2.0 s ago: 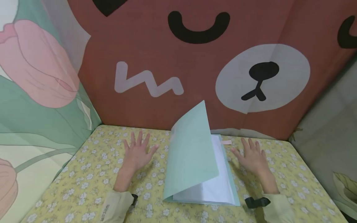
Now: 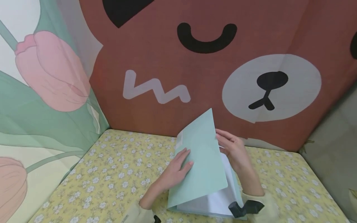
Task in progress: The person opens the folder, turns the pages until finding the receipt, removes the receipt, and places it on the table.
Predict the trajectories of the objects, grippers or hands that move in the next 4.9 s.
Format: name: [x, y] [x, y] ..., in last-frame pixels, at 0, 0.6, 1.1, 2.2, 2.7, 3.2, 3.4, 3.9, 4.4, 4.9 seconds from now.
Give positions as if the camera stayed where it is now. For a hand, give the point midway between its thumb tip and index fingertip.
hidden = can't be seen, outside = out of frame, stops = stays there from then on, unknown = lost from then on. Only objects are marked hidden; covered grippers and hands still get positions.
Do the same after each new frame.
mint green folder: [200, 167] [192, 169] [186, 167] [174, 170] stops
left hand: [193, 156] [198, 153] [197, 151] [127, 145] [128, 158] [139, 169] [146, 170] [158, 172] stops
right hand: [217, 133] [203, 137] [191, 143] [204, 140] [216, 137] [224, 137] [226, 136] [232, 137] [236, 140] [236, 143]

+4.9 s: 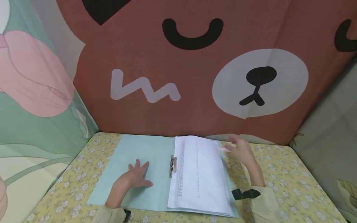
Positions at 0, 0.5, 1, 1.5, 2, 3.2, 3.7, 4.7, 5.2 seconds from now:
right hand: [228, 141] [228, 148] [226, 154] [227, 157] [227, 157] [213, 154] [213, 154] [218, 138] [215, 135]

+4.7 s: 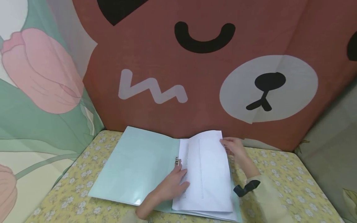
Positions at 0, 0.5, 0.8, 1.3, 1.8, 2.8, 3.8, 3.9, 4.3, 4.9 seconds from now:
white sheet with a narrow strip of print: [205, 172] [204, 171] [197, 164] [173, 159] [165, 169] [159, 171] stops
left hand: [189, 176] [196, 173] [191, 162] [176, 157] [156, 156] [143, 164] [161, 182] [162, 183] [163, 187] [164, 188]
right hand: [223, 141] [220, 138] [212, 135] [192, 134] [184, 135] [210, 147] [219, 153] stops

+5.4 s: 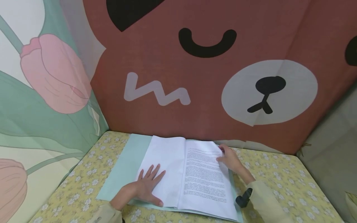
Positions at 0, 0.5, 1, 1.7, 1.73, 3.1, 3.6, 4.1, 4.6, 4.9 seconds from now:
white sheet with dense paragraphs: [206, 177] [208, 174] [206, 171] [195, 163] [194, 163] [170, 162] [164, 170] [161, 171] stops
left hand: [167, 187] [167, 185] [166, 178] [169, 165] [169, 165] [155, 163] [147, 165] [144, 169] [145, 169] [148, 171]
right hand: [219, 153] [226, 144] [220, 141] [208, 135] [207, 135] [182, 141] [200, 140] [217, 146] [223, 149] [222, 150]

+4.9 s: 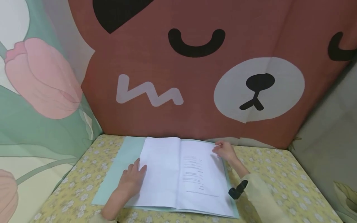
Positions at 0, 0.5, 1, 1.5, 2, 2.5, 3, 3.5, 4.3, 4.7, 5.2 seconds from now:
white sheet with sparse form text: [203, 177] [203, 177] [203, 177] [203, 177] [203, 177] [203, 177] [203, 177] [200, 177] [199, 172] [194, 167] [189, 157]
left hand: [143, 173] [148, 180] [152, 183] unknown
right hand: [216, 148] [214, 152] [213, 152] [213, 153] [213, 152] [213, 151] [214, 151] [212, 150] [213, 145] [207, 143] [200, 144]

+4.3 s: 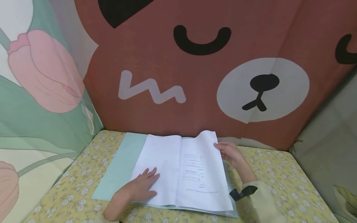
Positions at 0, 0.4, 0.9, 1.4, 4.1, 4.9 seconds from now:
white sheet with sparse form text: [202, 172] [197, 167] [187, 159] [175, 160] [158, 169] [159, 169]
right hand: [214, 145] [209, 142] [201, 143] [193, 149] [222, 147] [221, 149]

